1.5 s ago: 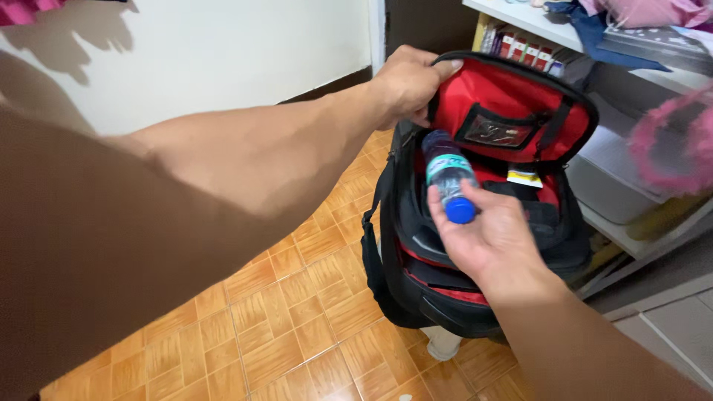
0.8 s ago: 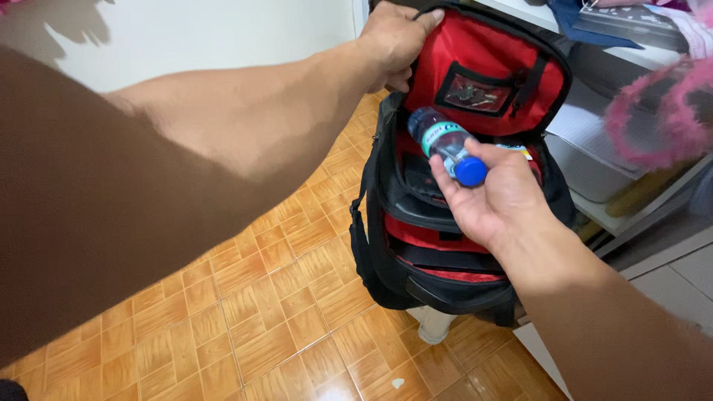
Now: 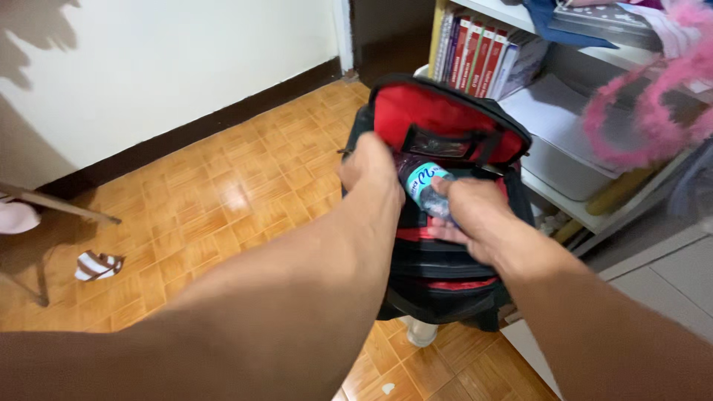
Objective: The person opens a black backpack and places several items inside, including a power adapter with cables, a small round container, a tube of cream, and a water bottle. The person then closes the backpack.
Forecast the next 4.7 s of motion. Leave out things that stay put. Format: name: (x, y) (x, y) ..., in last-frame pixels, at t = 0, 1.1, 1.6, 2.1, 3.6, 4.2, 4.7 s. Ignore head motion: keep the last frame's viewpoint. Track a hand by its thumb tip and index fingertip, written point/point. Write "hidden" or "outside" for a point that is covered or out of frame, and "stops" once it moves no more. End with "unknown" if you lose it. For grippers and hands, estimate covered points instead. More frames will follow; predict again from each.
water bottle with blue cap: (424, 185) (430, 172) (445, 154) (396, 155) hidden hidden hidden
black backpack with red lining: (440, 217) (432, 214) (450, 195) (420, 207) (438, 195) (436, 202) (434, 197)
left hand: (366, 131)/(361, 158) (402, 98)/(397, 119) (403, 94)/(394, 113) (404, 96)/(393, 110) (410, 97)/(398, 102) (394, 113)/(394, 118) (428, 253)/(431, 226)
right hand: (436, 180)/(434, 191) (434, 173)/(443, 198) (423, 142)/(414, 141) (426, 136)/(420, 133) (491, 72)/(473, 112) (494, 82)/(476, 118) (456, 256)/(449, 243)

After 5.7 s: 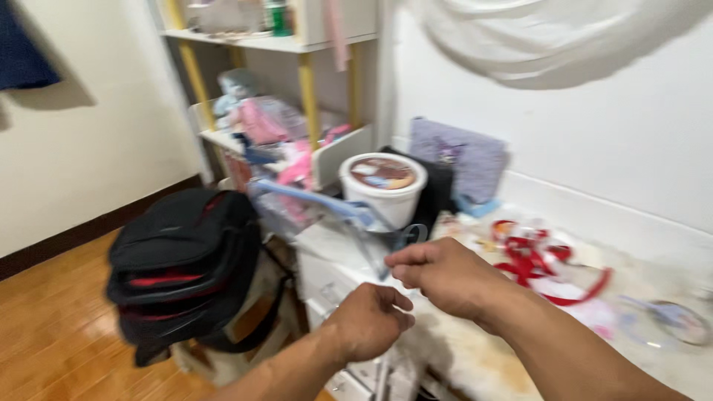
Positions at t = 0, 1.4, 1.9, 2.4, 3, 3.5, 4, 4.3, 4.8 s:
small round white container with pink label: hidden (675, 294) (536, 207) (539, 235) (536, 230) (534, 222) (463, 257) hidden hidden
left hand: (409, 322)/(406, 315) (543, 330)/(536, 332) (520, 207)/(534, 216) (532, 226)/(540, 227) (537, 221)/(529, 227) (534, 209)/(536, 224) (460, 258)/(465, 256) (454, 289)/(435, 294) (464, 274)/(450, 272)
right hand: (396, 275)/(391, 270) (659, 272)/(653, 289) (555, 216)/(534, 197) (545, 253)/(534, 225) (543, 246)/(539, 220) (541, 235)/(535, 207) (473, 215)/(471, 213) (496, 233)/(513, 235) (515, 232)/(530, 236)

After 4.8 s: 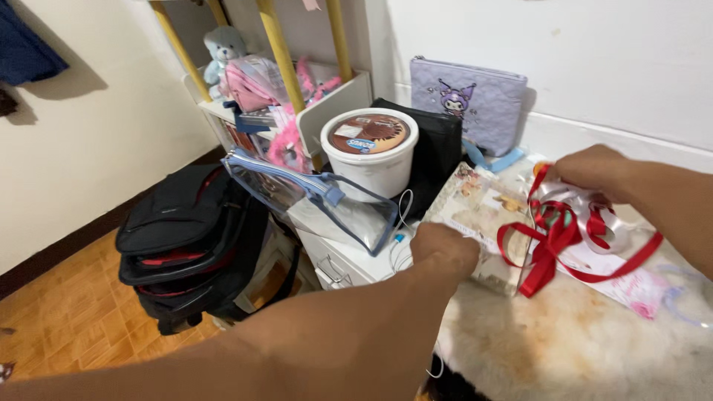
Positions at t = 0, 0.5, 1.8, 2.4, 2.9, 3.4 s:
small round container of yellow balm: hidden (605, 189) hidden (509, 255) (463, 240) (445, 238)
round white balm lid: hidden (606, 183) hidden (516, 252) (620, 187) (600, 198)
left hand: (471, 246)/(456, 243) (476, 220)/(461, 213) (535, 232)/(524, 249) (491, 240)/(519, 257) (406, 229)/(471, 223) (378, 222)/(460, 226)
right hand: (545, 189)/(565, 194) (599, 176)/(594, 170) (530, 265)/(519, 239) (535, 276)/(520, 230) (696, 173)/(573, 156) (668, 185)/(551, 173)

